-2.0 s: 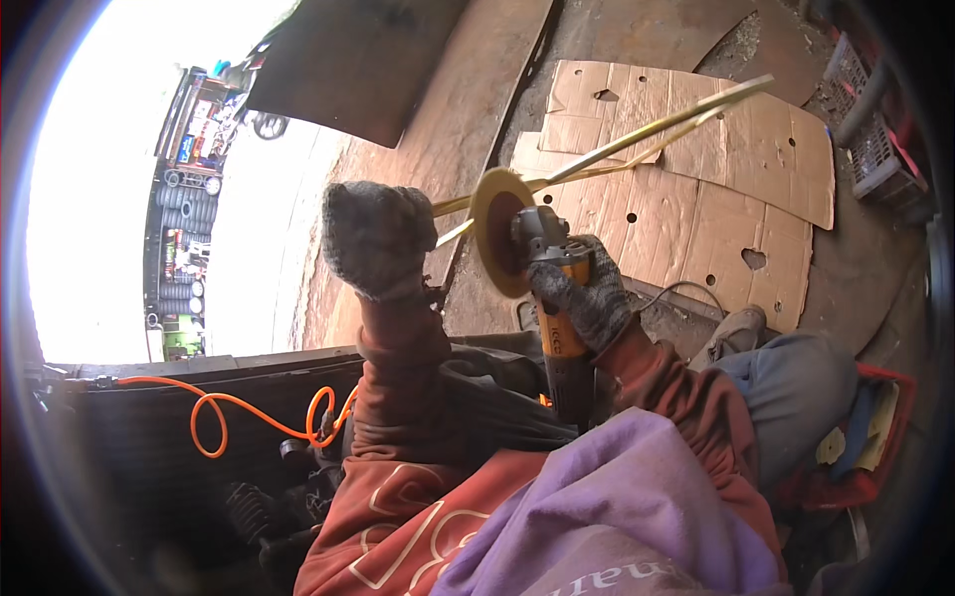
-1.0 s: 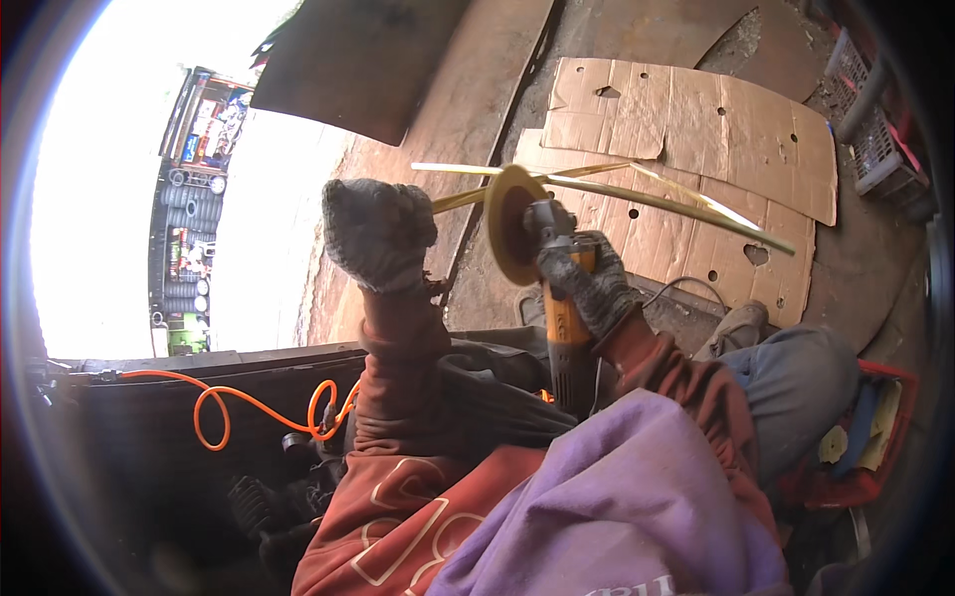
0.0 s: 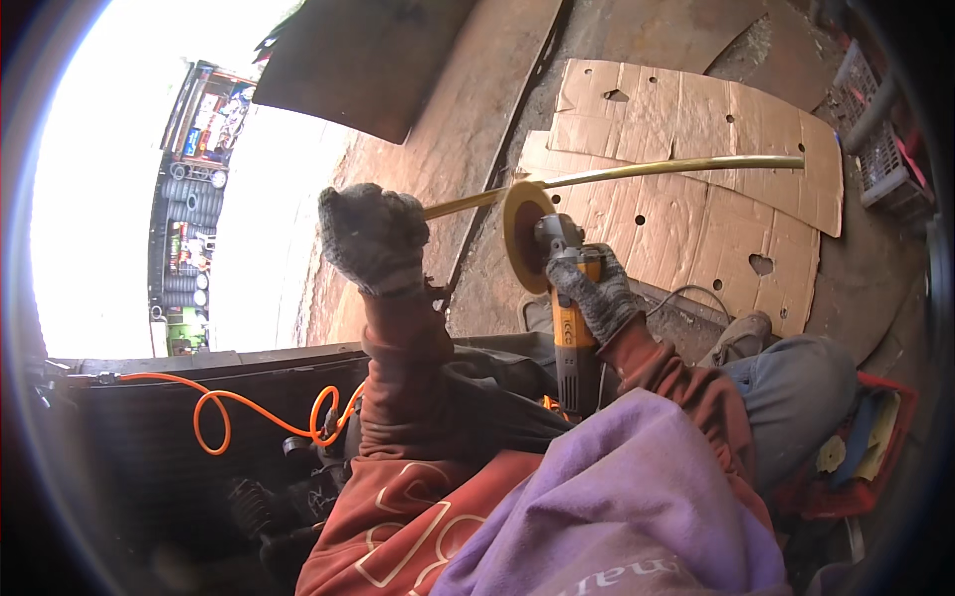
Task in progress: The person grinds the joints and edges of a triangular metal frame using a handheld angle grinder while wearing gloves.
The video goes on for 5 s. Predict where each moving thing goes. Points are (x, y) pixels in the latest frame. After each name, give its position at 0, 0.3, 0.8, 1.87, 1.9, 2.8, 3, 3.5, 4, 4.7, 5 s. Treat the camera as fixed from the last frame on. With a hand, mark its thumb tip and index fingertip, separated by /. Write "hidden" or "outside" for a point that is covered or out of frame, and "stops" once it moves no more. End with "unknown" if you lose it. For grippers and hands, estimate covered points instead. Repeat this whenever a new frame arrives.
orange angle grinder: (570, 298) (555, 304) (573, 291) (574, 289) (575, 288) (587, 272) (577, 278) (562, 292) (576, 287) stops
triangular gold metal frame: (555, 182) (539, 182) (564, 184) (556, 174) (558, 173) (584, 146) (581, 159) (559, 174) (567, 173) stops
left hand: (319, 205)/(357, 209) (315, 190)/(363, 176) (336, 183)/(387, 199) (322, 161)/(369, 187) (321, 159)/(369, 187) (347, 84)/(365, 96) (324, 112)/(360, 145) (307, 159)/(349, 190) (320, 169)/(368, 204) stops
right hand: (553, 268)/(566, 254) (541, 285)/(552, 263) (566, 264)/(580, 249) (559, 260)/(573, 246) (562, 259)/(574, 246) (584, 243)/(594, 229) (567, 253)/(580, 235) (545, 269)/(562, 249) (563, 258)/(581, 248) (578, 258)/(588, 247) (571, 258)/(581, 245)

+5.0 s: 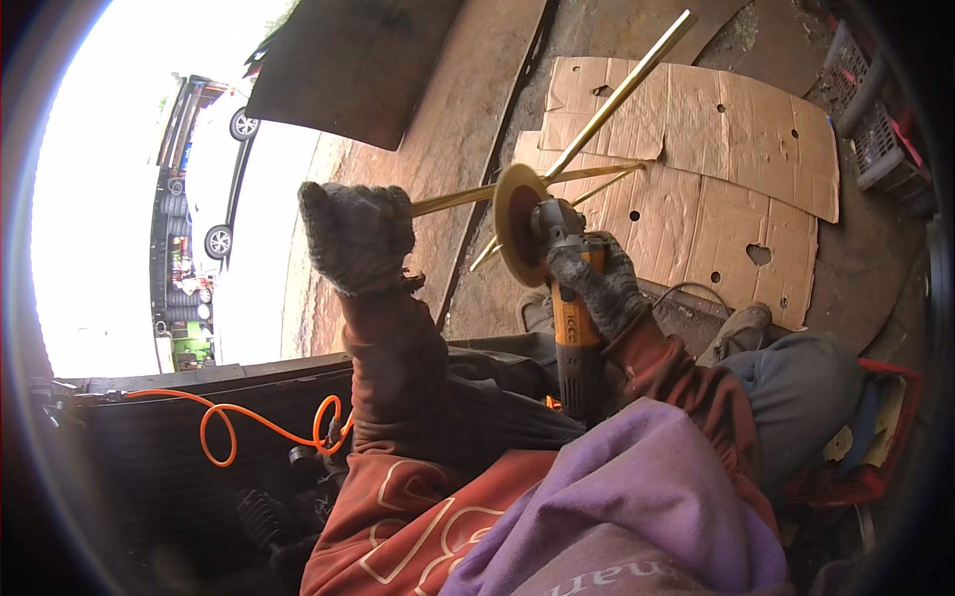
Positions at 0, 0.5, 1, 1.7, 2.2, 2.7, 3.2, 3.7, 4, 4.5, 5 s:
orange angle grinder: (570, 286) (571, 285) (583, 287) (576, 289) (558, 298) (557, 298) (563, 291) (566, 297) (568, 304) (729, 284) (704, 281)
triangular gold metal frame: (551, 177) (555, 177) (564, 174) (557, 178) (538, 177) (552, 181) (556, 183) (565, 182) (530, 186) (455, 239) (435, 280)
left hand: (304, 195)/(350, 224) (301, 200)/(345, 235) (310, 208)/(347, 241) (307, 210)/(352, 248) (290, 198)/(335, 228) (304, 198)/(341, 207) (300, 206)/(352, 237) (313, 201)/(369, 243) (297, 172)/(350, 189) (341, 79)/(425, 127) (335, 86)/(465, 161)
right hand: (560, 260)/(569, 245) (561, 257)/(570, 247) (578, 253)/(583, 245) (569, 256)/(573, 245) (547, 271)/(556, 263) (543, 272)/(554, 260) (554, 261)/(565, 250) (555, 270)/(561, 255) (571, 276)/(573, 258) (715, 263)/(735, 209) (677, 322)/(697, 242)

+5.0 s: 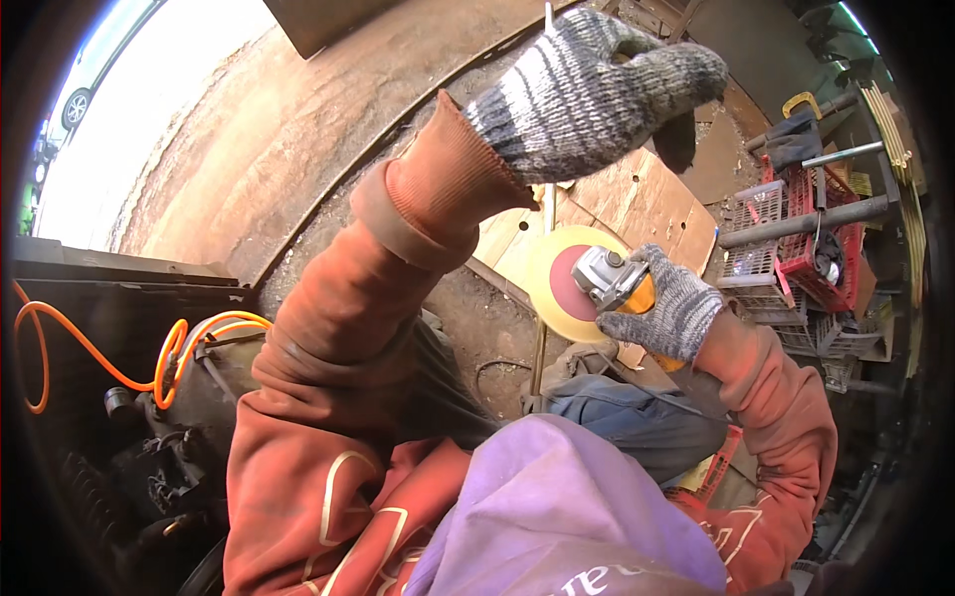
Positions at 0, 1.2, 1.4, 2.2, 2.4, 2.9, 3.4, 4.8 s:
orange angle grinder: (634, 301) (593, 246) (593, 242) (641, 262) (638, 260) (615, 266) (621, 283) (609, 275)
triangular gold metal frame: (549, 206) (502, 95) (496, 93) (534, 199) (542, 249) (544, 302) (535, 323) (556, 176)
left hand: (747, 61)/(687, 146) (636, 134)/(610, 163) (626, 131)/(603, 162) (669, 55)/(652, 104) (650, 63)/(669, 67) (710, 79)/(664, 146) (694, 63)/(660, 137) (525, 48)/(491, 123)
right hand: (606, 325)/(632, 270) (547, 261)/(551, 226) (565, 259)/(580, 211) (606, 251)/(612, 229) (606, 245)/(611, 221) (576, 262)/(593, 228) (579, 294)/(601, 240) (571, 276)/(572, 249)

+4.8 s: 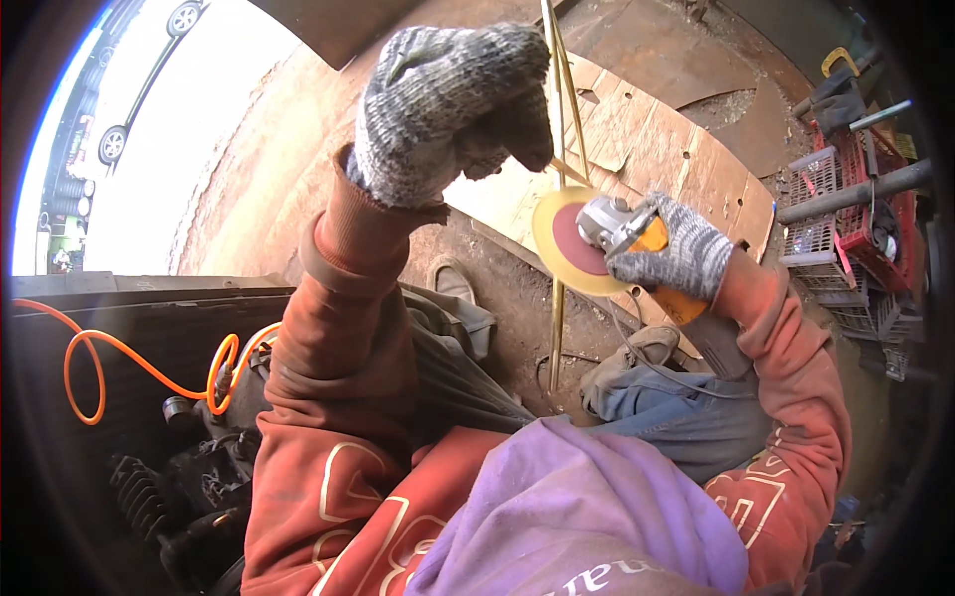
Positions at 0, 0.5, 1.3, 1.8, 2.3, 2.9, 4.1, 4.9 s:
orange angle grinder: (654, 265) (650, 270) (644, 261) (642, 260) (640, 297) (660, 288) (683, 269) (797, 304)
triangular gold metal frame: (561, 170) (578, 158) (598, 157) (589, 160) (586, 169) (551, 189) (537, 306) (618, 106)
left hand: (498, 38)/(484, 123) (460, 54)/(507, 94) (446, 43)/(431, 123) (449, 39)/(433, 124) (480, 58)/(519, 110) (615, 109)/(645, 100) (666, 125)/(694, 104) (672, 105)/(629, 83)
right hand: (612, 269)/(613, 239) (625, 262)/(621, 241) (630, 235)/(617, 216) (627, 238)/(612, 221) (613, 297)/(624, 262) (624, 299)/(638, 252) (648, 277)/(663, 230) (847, 285)/(811, 251)

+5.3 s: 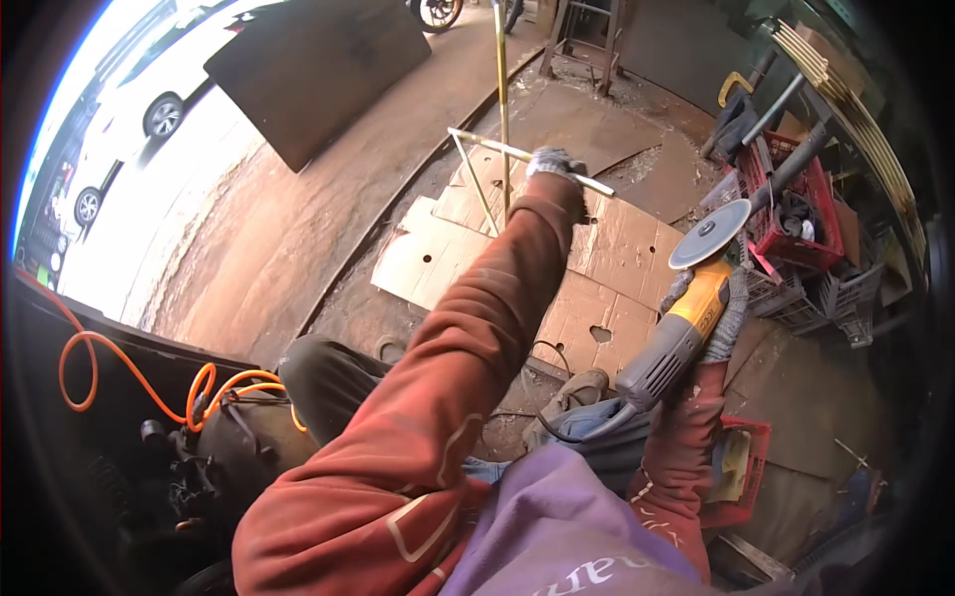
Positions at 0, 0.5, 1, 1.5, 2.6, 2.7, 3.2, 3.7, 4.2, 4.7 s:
orange angle grinder: (698, 302) (692, 310) (691, 325) (661, 333) (419, 302) (427, 300) (437, 294) (439, 298) (424, 300) (436, 291)
triangular gold metal frame: (506, 150) (489, 136) (438, 217) (462, 221) (437, 208) (442, 208) (459, 202) (474, 197) (451, 205) (469, 204)
left hand: (561, 204)/(558, 185) (498, 178)/(502, 187) (411, 231)/(410, 243) (387, 144)/(435, 184) (257, 131)/(304, 132) (264, 127)/(302, 129) (283, 112)/(316, 140) (319, 103)/(347, 141) (276, 118)/(323, 126) (295, 112)/(340, 127)
right hand: (742, 270)/(702, 255) (738, 276)/(699, 261) (749, 294)/(713, 267) (702, 292)/(671, 273) (408, 276)/(420, 267) (419, 272)/(431, 265) (430, 268)/(441, 263) (433, 274)/(442, 270) (415, 279)/(428, 271) (430, 269)/(440, 264)

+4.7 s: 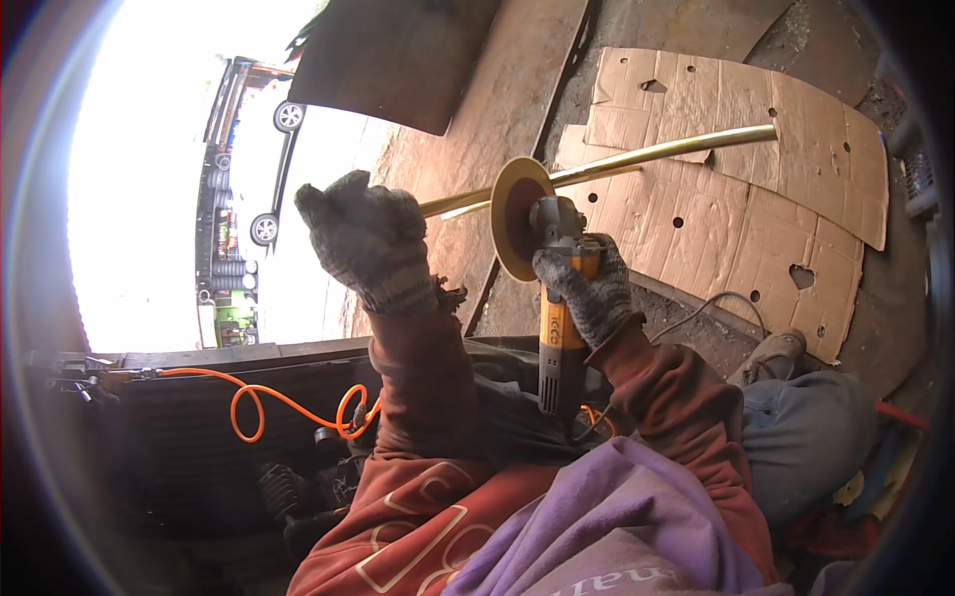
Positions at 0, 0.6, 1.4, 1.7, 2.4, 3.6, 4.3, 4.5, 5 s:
orange angle grinder: (560, 283) (562, 287) (540, 306) (545, 302) (536, 312) (539, 304) (554, 297) (536, 309) (530, 320)
left hand: (295, 198)/(351, 175) (312, 196)/(358, 243) (291, 211)/(336, 227) (289, 205)/(348, 240) (302, 177)/(346, 217) (296, 183)/(346, 225) (308, 191)/(344, 219) (303, 189)/(349, 216) (305, 200)/(356, 234)
right hand: (543, 263)/(563, 244) (550, 261)/(574, 251) (522, 284)/(540, 261) (529, 277)/(541, 262) (533, 283)/(532, 279) (540, 263)/(540, 258) (554, 254)/(554, 243) (530, 282)/(539, 265) (515, 293)/(532, 269)

